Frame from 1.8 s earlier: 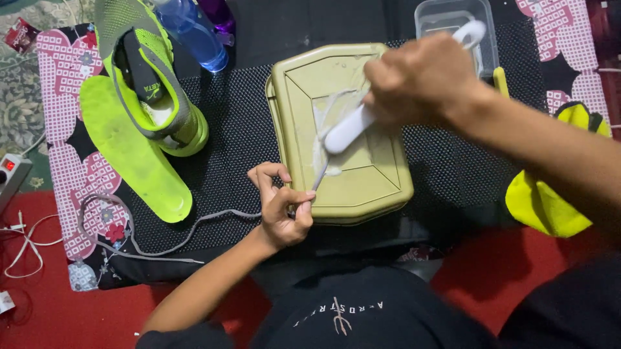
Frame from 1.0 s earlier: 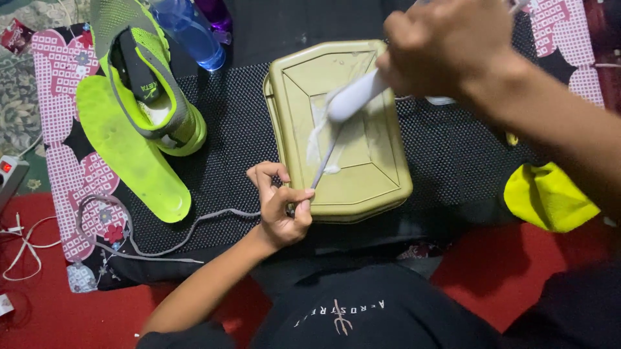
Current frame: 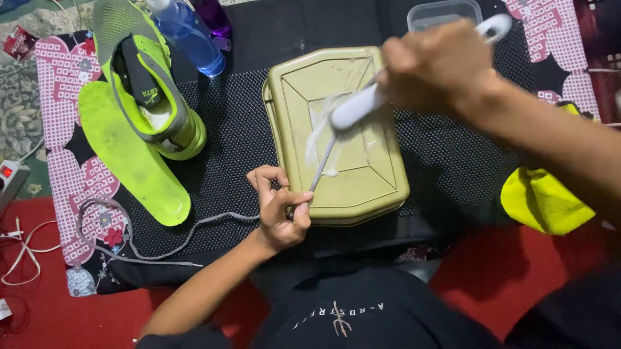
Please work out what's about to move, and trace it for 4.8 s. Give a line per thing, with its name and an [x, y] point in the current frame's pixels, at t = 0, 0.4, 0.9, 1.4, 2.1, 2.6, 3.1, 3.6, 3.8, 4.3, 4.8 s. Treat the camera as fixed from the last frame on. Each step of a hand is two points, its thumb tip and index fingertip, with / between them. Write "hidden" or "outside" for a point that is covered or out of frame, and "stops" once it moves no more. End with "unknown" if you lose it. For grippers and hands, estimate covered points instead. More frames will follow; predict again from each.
white scrub brush: [383, 92] [354, 148] [360, 127] [379, 83] [355, 136] [377, 97] [396, 60] [371, 86] [373, 89] [367, 103] [366, 109]
right hand: [387, 63]/[413, 65] [341, 130]/[367, 126] [352, 95]/[384, 104] [382, 48]/[412, 53] [345, 110]/[372, 114] [385, 64]/[410, 75] [404, 23]/[441, 35] [374, 103]/[366, 79] [366, 103]/[368, 84] [369, 113]/[374, 110] [370, 119]/[372, 116]

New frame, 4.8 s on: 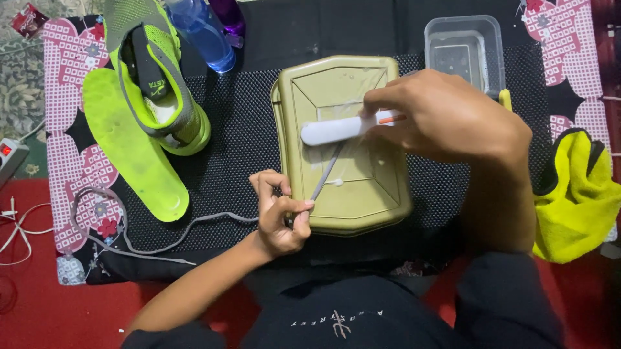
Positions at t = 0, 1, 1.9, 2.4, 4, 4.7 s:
white scrub brush: [374, 121] [376, 130] [382, 136] [388, 127] [390, 99] hidden
right hand: [376, 131]/[379, 128] [380, 148]/[379, 132] [386, 150]/[388, 134] [386, 142]/[405, 126] [388, 60]/[429, 74] unknown

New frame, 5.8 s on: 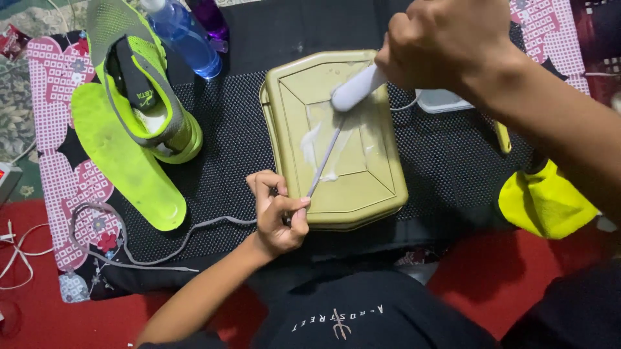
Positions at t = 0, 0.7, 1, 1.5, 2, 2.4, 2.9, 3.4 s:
white scrub brush: [386, 70] [367, 93] [366, 104] [355, 133] [350, 142] [371, 84] [383, 70] [375, 99]
right hand: [383, 35]/[420, 57] [371, 58]/[402, 68] [358, 81]/[389, 81] [345, 114]/[379, 115] [341, 111]/[380, 122] [374, 51]/[408, 65] [388, 40]/[418, 54] [372, 71]/[406, 86]

